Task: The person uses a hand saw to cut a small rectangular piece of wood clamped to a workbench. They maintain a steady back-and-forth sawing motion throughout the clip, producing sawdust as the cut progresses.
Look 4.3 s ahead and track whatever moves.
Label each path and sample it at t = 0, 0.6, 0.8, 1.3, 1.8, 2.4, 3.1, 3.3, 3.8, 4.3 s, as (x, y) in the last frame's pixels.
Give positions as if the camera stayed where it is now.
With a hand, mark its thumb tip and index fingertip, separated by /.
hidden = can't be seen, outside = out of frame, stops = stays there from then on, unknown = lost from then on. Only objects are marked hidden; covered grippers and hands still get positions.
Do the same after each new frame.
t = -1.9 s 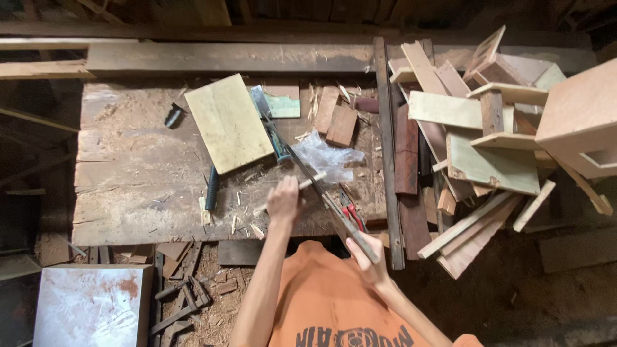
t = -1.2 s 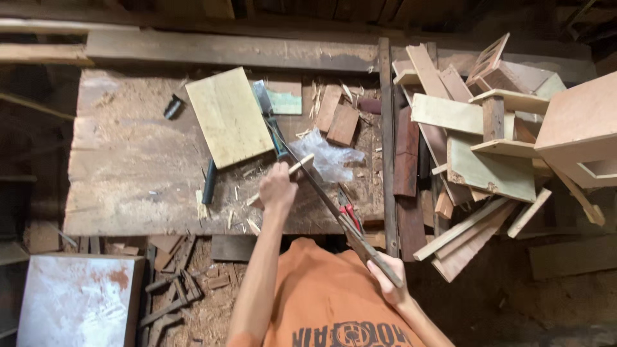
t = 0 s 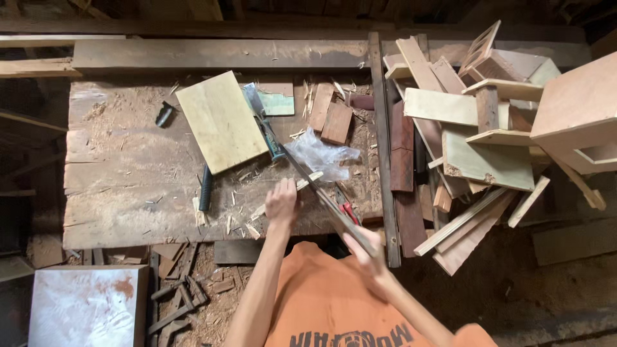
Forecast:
hand saw: (318, 190) (325, 188) (333, 201) (338, 206) (334, 203) (336, 202) (322, 178) (335, 201) (333, 208) (337, 208)
small pale wood piece: (286, 195) (293, 186) (286, 177) (289, 185) (285, 181) (293, 187) (295, 187) (288, 180) (278, 178) (282, 181)
left hand: (289, 186)/(292, 177) (294, 178)/(297, 177) (292, 173)/(290, 173) (296, 187)/(293, 179) (293, 179)/(290, 173) (297, 184)/(297, 177) (294, 181)/(299, 177) (294, 182)/(295, 176) (284, 171)/(284, 174) (282, 179)/(287, 174)
right hand: (352, 237)/(350, 235) (354, 241)/(357, 248) (375, 258)/(376, 264) (376, 257)/(379, 267) (370, 254)/(373, 259) (371, 250)/(372, 256) (354, 229)/(357, 237) (373, 256)/(377, 264) (371, 260)/(371, 264) (376, 261)/(380, 269)

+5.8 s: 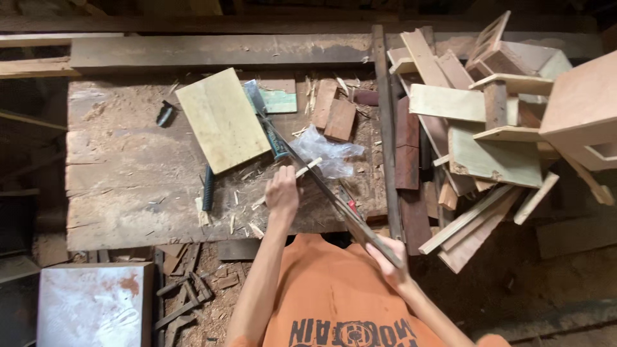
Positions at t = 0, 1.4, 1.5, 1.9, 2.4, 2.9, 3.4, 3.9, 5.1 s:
hand saw: (330, 195) (323, 188) (329, 197) (324, 184) (330, 193) (326, 188) (327, 191) (329, 195) (324, 183)
left hand: (291, 179)/(291, 175) (292, 184)/(287, 174) (285, 178)/(287, 173) (293, 182)/(288, 172) (286, 174)/(282, 165) (289, 169)/(286, 176) (292, 183)/(289, 174) stops
right hand: (372, 247)/(370, 248) (358, 240)/(353, 229) (372, 252)/(365, 238) (361, 239)/(357, 235) (367, 245)/(371, 251) (366, 238)/(372, 248) (362, 239)/(365, 247) (365, 243)/(365, 251) (357, 233)/(363, 242)

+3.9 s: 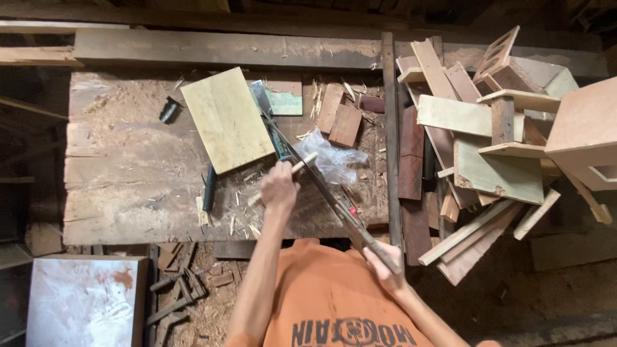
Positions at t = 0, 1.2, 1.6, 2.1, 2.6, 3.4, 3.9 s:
hand saw: (329, 198) (324, 185) (322, 183) (323, 186) (334, 204) (333, 188) (340, 193)
small pale wood piece: (282, 178) (287, 183) (291, 187) (293, 189) (294, 185) (289, 178) (295, 184)
right hand: (365, 246)/(364, 254) (356, 236)/(362, 245) (359, 236)/(361, 243) (358, 237)/(362, 247) (368, 265)/(364, 269) (374, 242)/(371, 242) (378, 242)/(379, 247)

